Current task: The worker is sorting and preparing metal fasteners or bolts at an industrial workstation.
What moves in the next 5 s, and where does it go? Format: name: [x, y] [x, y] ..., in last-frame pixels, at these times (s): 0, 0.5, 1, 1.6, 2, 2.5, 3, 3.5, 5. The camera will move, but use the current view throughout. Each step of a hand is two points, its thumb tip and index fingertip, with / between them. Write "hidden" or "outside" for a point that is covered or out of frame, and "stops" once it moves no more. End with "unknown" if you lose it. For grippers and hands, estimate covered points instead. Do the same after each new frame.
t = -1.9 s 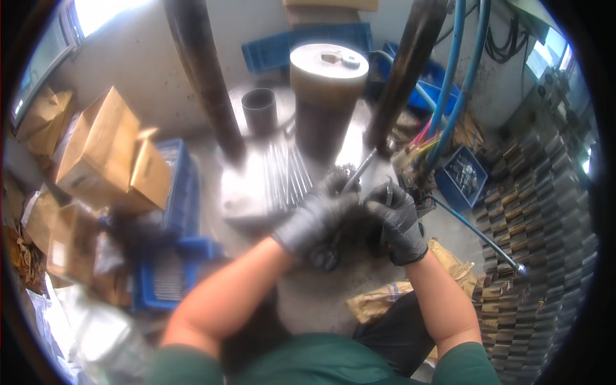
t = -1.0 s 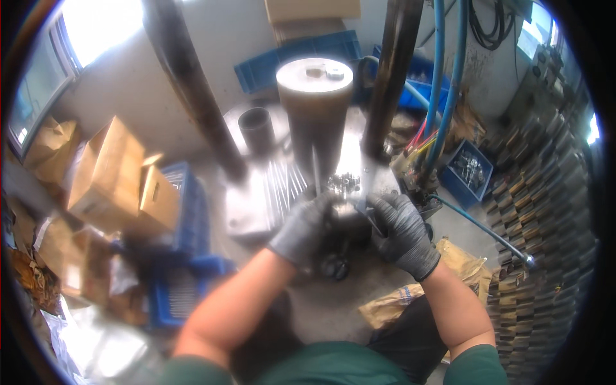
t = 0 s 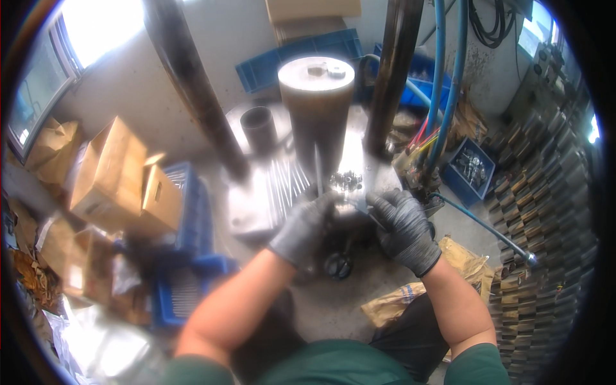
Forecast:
metal pliers: [371, 215] [397, 191] [404, 204] [370, 228] [366, 229] [365, 225] [375, 227] [377, 184] [392, 194]
silver metal rod: [320, 177] [345, 184] [353, 200] [357, 209] [354, 205] [352, 195] [348, 191] [319, 172] [349, 190]
left hand: [336, 193]/[332, 193] [334, 197]/[334, 194] [338, 210]/[337, 195] [342, 210]/[353, 206] [329, 220]/[347, 203] [332, 202]/[345, 188] [329, 195]/[343, 186] [320, 187]/[331, 165] [358, 211]/[359, 209]
right hand: [382, 217]/[367, 196] [396, 206]/[395, 183] [407, 222]/[398, 198] [379, 244]/[362, 221] [372, 246]/[359, 224] [368, 241]/[355, 214] [381, 248]/[363, 223] [379, 197]/[372, 182] [370, 211]/[374, 203]

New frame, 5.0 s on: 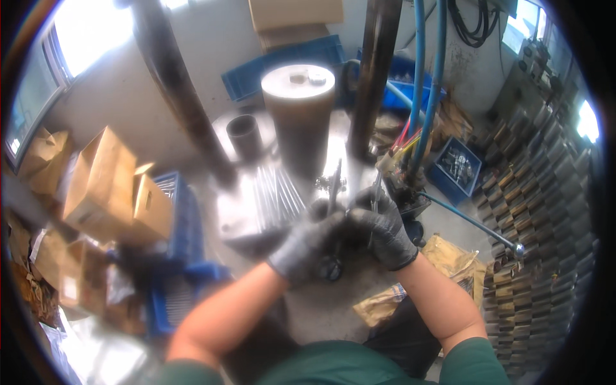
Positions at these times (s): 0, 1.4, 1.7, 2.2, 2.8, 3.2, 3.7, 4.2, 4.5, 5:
metal pliers: [375, 194] [352, 209] [349, 209] [359, 207] [384, 200] [369, 221] [367, 226] [361, 229] [357, 217] [368, 206]
silver metal rod: [334, 193] [299, 186] [297, 186] [310, 178] [329, 197] [339, 212] [339, 216] [325, 214] [270, 191] [238, 193]
left hand: [343, 213]/[344, 211] [317, 204]/[315, 203] [316, 202]/[314, 204] [313, 194]/[318, 191] [317, 205]/[317, 189] [331, 214]/[338, 207] [331, 212]/[343, 216] [317, 205]/[339, 211] [278, 198]/[280, 196] [231, 200]/[230, 186]
right hand: [355, 212]/[358, 204] [365, 216]/[349, 197] [365, 216]/[349, 198] [368, 214]/[357, 196] [388, 215]/[381, 189] [379, 236]/[363, 214] [379, 239]/[360, 217] [364, 250]/[344, 225] [357, 240]/[351, 230] [365, 228]/[363, 220]

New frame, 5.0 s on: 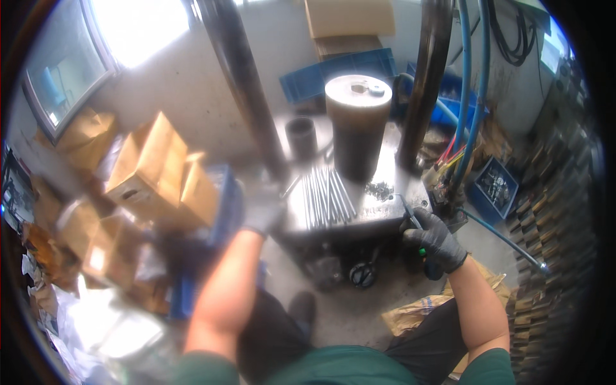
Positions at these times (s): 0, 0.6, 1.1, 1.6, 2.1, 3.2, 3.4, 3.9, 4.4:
metal pliers: [411, 215] [406, 219] [409, 199] hidden hidden [413, 205] [405, 218] [391, 221] [402, 218]
silver metal rod: hidden hidden hidden [319, 180] [331, 180] [378, 200] [355, 185] [344, 188] [366, 185]
left hand: [280, 196]/[280, 183] [306, 202]/[298, 185] [300, 202]/[295, 176] [328, 184]/[326, 174] [337, 187]/[341, 177] [386, 217]/[383, 216] [369, 205]/[369, 203] [359, 204]/[358, 205] [359, 201]/[363, 207]
right hand: [406, 234]/[404, 227] [406, 231]/[405, 220] [405, 207]/[400, 189] [397, 192]/[393, 178] [410, 214]/[411, 209] [396, 226]/[397, 208] [396, 236]/[401, 204] [406, 231]/[392, 208] [408, 226]/[399, 206]

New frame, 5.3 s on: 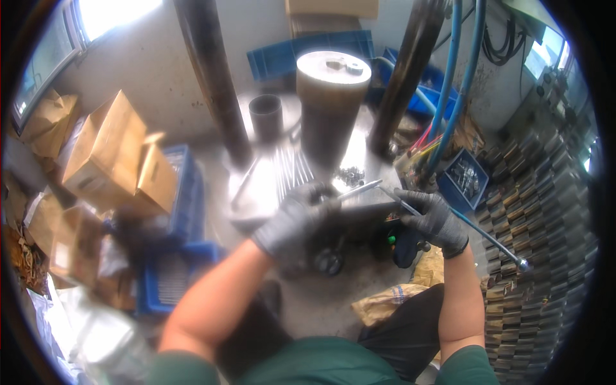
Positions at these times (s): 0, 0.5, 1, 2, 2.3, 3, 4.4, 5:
metal pliers: [401, 202] [368, 225] [367, 223] [374, 184] [377, 176] [383, 160] [378, 187] [364, 202]
silver metal rod: [350, 193] [356, 203] [355, 197] [315, 169] [317, 163] [319, 168] [334, 180] [309, 178]
left hand: [336, 201]/[334, 193] [338, 203]/[353, 199] [332, 210]/[351, 194] [320, 183]/[325, 165] [316, 180]/[318, 165] [324, 192]/[323, 184] [350, 201]/[349, 201] [322, 184]/[329, 189]
right hand: [402, 218]/[395, 194] [376, 241]/[360, 215] [375, 239]/[361, 213] [372, 196]/[375, 185] [358, 181]/[360, 172] [381, 173]/[383, 165] [355, 204]/[360, 194] [366, 220]/[365, 183]

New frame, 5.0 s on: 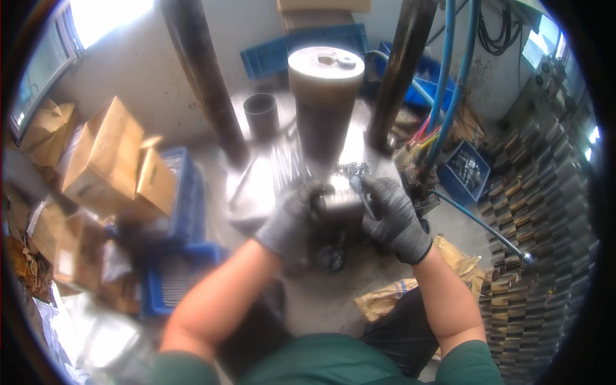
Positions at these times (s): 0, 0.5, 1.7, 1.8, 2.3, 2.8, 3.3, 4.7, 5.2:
metal pliers: [365, 198] [359, 202] [392, 195] [392, 198] [375, 217] [373, 218] [375, 201] [374, 174] [381, 197]
silver metal rod: [308, 175] [310, 176] [341, 186] [341, 189] [350, 203] [343, 204] hidden hidden hidden
left hand: [322, 181]/[329, 186] [321, 186]/[323, 189] [328, 195]/[329, 180] [328, 198]/[329, 184] [342, 199]/[351, 200] [336, 196]/[350, 207] [262, 174]/[264, 158] [265, 184]/[261, 166] [272, 183]/[259, 156]
right hand: [368, 216]/[365, 179] [373, 211]/[359, 188] [393, 207]/[388, 184] [394, 213]/[386, 190] [383, 230]/[366, 208] [376, 233]/[360, 205] [378, 223]/[368, 200] [385, 185]/[383, 174] [388, 201]/[387, 194]

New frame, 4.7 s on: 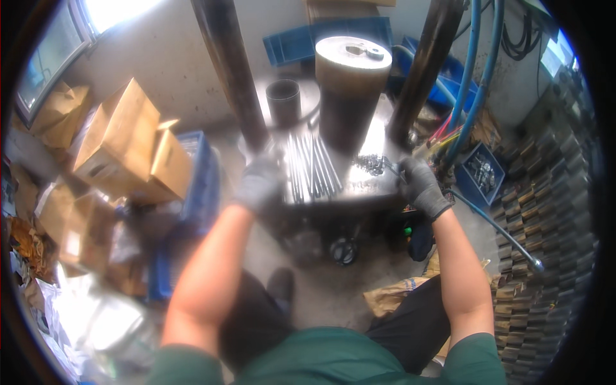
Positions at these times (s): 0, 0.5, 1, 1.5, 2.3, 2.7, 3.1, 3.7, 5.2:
metal pliers: [395, 170] [400, 193] [408, 180] [424, 188] [404, 205] [382, 198] [376, 197] [395, 198] [389, 216]
silver metal rod: hidden hidden hidden [280, 137] [365, 167] [335, 159] [337, 159] [349, 164] [377, 197]
left hand: [286, 172]/[283, 154] [294, 171]/[282, 143] [290, 181]/[286, 147] [282, 148]/[285, 133] [378, 193]/[375, 194] [352, 183]/[348, 180] [356, 182]/[350, 182] [346, 175]/[352, 173] [361, 194]/[373, 189]
right hand: [405, 182]/[403, 171] [406, 198]/[405, 191] [408, 195]/[413, 189] [406, 199]/[412, 190] [390, 207]/[388, 189] [396, 212]/[387, 182] [391, 216]/[382, 187] [398, 206]/[393, 182] [397, 235]/[382, 210]

